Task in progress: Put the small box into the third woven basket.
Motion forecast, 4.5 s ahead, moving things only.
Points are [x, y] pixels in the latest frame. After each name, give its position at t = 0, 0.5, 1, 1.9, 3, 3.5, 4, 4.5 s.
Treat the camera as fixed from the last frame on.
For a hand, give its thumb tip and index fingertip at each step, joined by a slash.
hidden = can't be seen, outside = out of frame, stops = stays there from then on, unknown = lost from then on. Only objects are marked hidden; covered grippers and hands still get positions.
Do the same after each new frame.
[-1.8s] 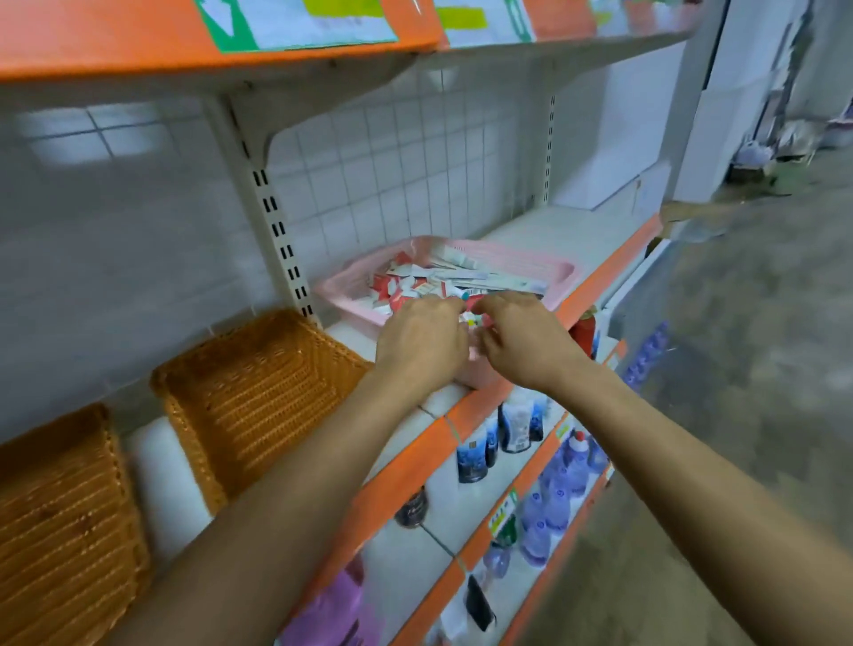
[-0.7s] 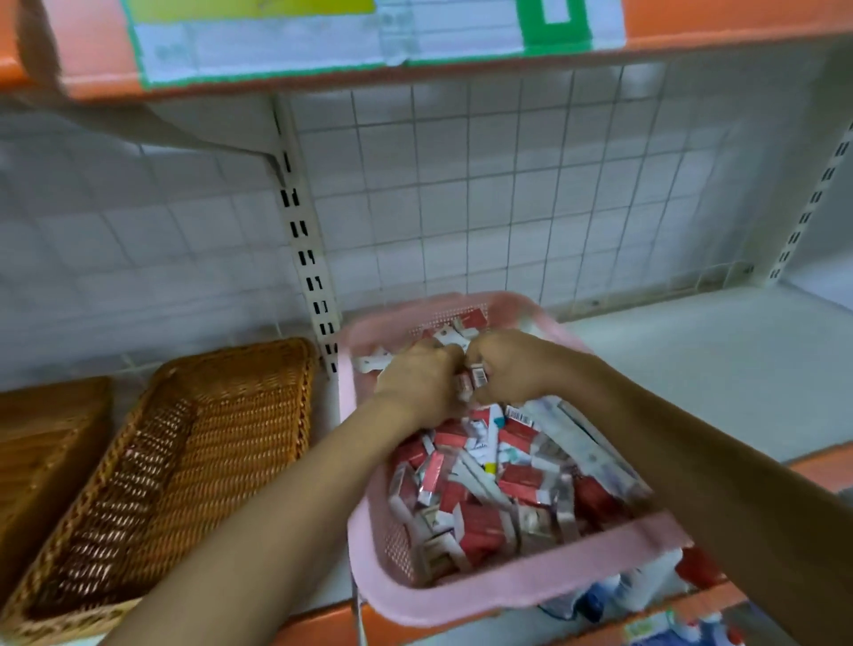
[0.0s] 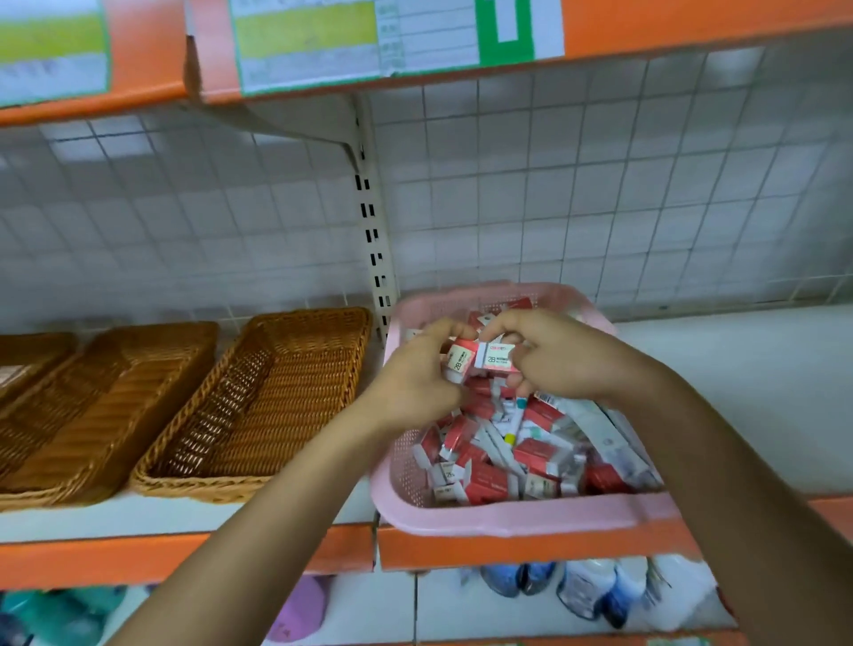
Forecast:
small red and white box: [460, 358] [315, 399] outside outside outside outside stops
small red and white box: [498, 356] [355, 389] outside outside outside outside stops
left hand: [469, 396]/[480, 345] [327, 415]/[328, 374] outside/[2, 487] outside outside outside outside outside
right hand: [514, 354]/[474, 340] [378, 388]/[319, 380] [3, 527]/outside outside outside outside stops

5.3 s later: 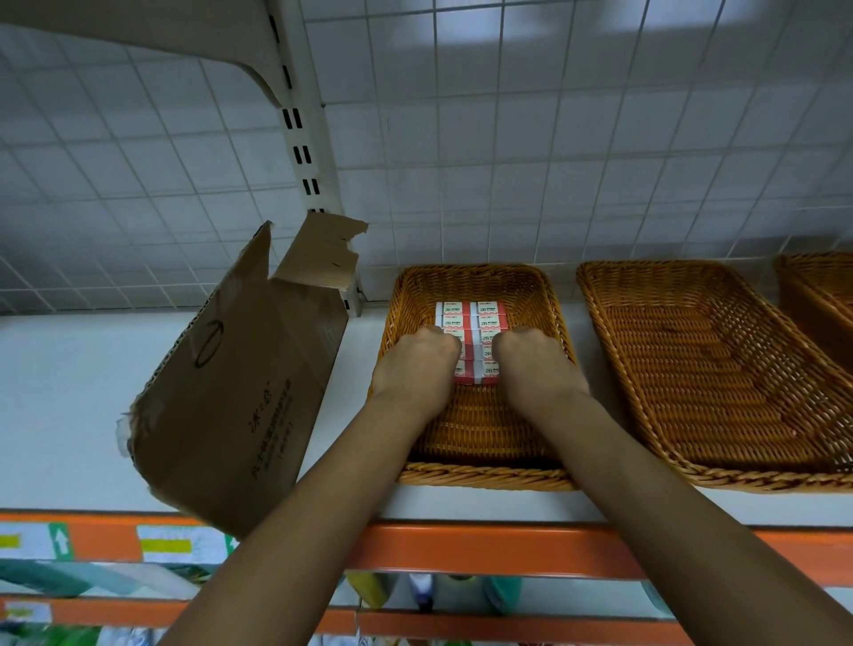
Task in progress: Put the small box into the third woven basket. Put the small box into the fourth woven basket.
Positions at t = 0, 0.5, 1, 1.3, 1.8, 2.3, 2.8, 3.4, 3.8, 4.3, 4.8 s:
left hand: [450, 365]/[449, 336] [452, 356]/[451, 344] [511, 344]/[508, 329] [686, 360]/[674, 338] outside outside outside outside outside outside outside
right hand: [495, 363]/[495, 344] [496, 362]/[493, 353] [542, 353]/[529, 330] [713, 374]/[703, 342] outside outside outside outside outside outside outside

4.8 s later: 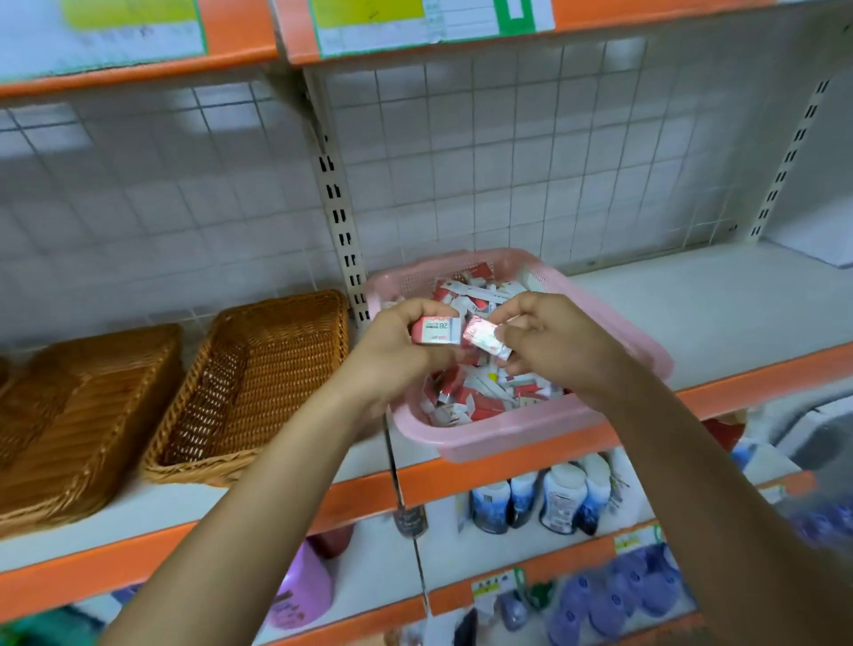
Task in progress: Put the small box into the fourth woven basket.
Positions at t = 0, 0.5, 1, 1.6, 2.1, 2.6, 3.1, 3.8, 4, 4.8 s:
small red and white box: [436, 330] [327, 377] [18, 488] outside outside outside outside outside outside outside
small red and white box: [488, 337] [374, 391] [28, 496] outside outside outside outside outside outside outside
left hand: [464, 361]/[461, 324] [360, 395]/[352, 365] [71, 504]/[62, 459] outside outside outside outside outside outside outside
right hand: [496, 327]/[484, 322] [386, 396]/[347, 358] [103, 468]/[46, 444] outside outside outside outside outside outside outside

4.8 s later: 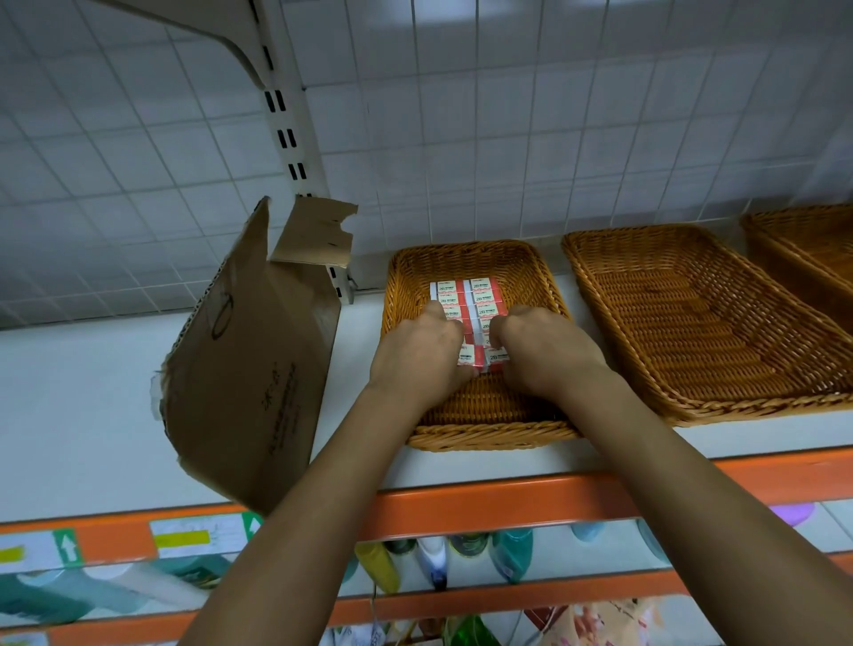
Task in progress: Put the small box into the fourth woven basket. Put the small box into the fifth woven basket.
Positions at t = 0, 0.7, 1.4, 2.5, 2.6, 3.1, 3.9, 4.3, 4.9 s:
left hand: [478, 361]/[457, 320] [454, 353]/[446, 321] [462, 355]/[449, 319] [626, 309]/[612, 280] [710, 310]/[697, 277] outside outside outside outside
right hand: [495, 356]/[490, 326] [489, 356]/[487, 319] [489, 354]/[492, 325] [624, 312]/[627, 295] [716, 310]/[714, 292] outside outside outside outside

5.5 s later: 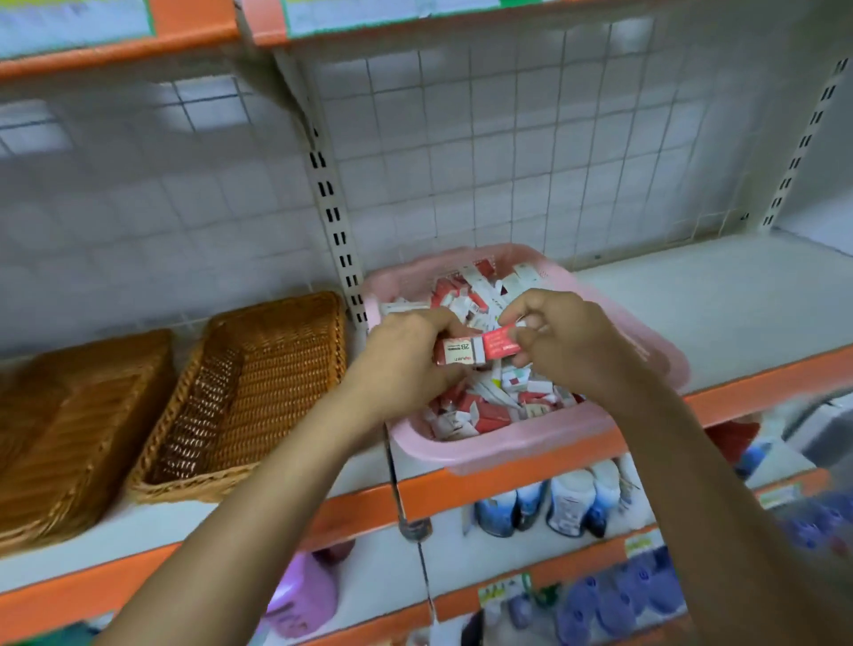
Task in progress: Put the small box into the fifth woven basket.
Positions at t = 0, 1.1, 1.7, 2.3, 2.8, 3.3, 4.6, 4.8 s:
small red and white box: [460, 352] outside outside outside outside outside outside outside
small red and white box: [503, 342] outside outside outside outside outside outside outside
left hand: [470, 366]/[464, 337] outside outside outside outside outside outside outside
right hand: [517, 328]/[498, 330] outside outside outside outside outside outside outside

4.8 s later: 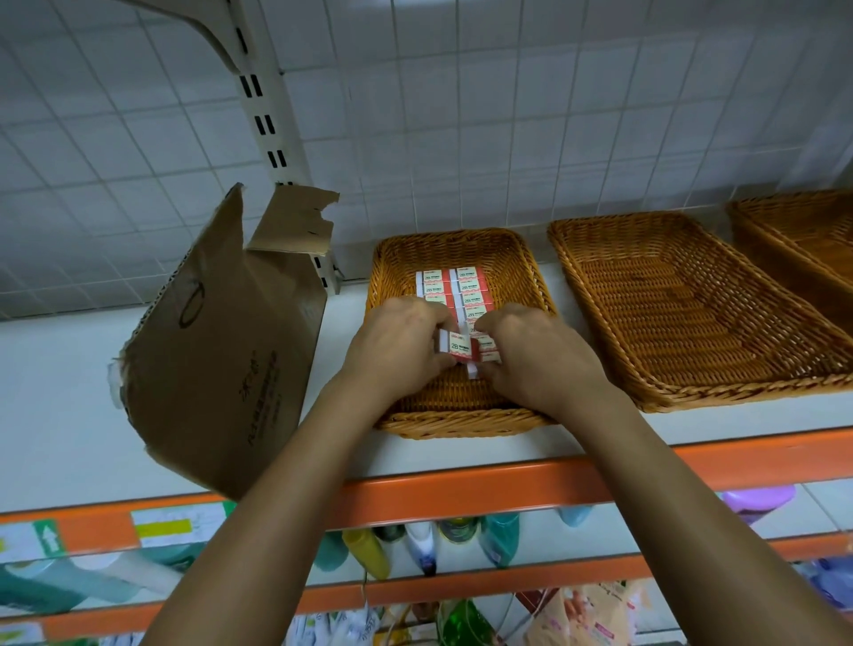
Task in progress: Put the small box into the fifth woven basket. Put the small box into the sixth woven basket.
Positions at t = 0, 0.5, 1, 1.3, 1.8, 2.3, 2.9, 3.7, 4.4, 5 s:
small red and white box: [457, 345] [444, 364] [445, 365] [445, 366] [446, 366] [447, 366] [452, 369] hidden hidden hidden
left hand: [460, 350]/[453, 323] [441, 363]/[433, 333] [442, 366]/[436, 332] [444, 363]/[436, 331] [444, 362]/[437, 327] [453, 367]/[436, 331] [625, 303]/[604, 287] outside outside outside
right hand: [469, 361]/[473, 326] [482, 355]/[482, 323] [482, 354]/[482, 325] [481, 357]/[485, 330] [484, 357]/[486, 332] [486, 354]/[484, 329] [619, 313]/[613, 300] outside outside outside

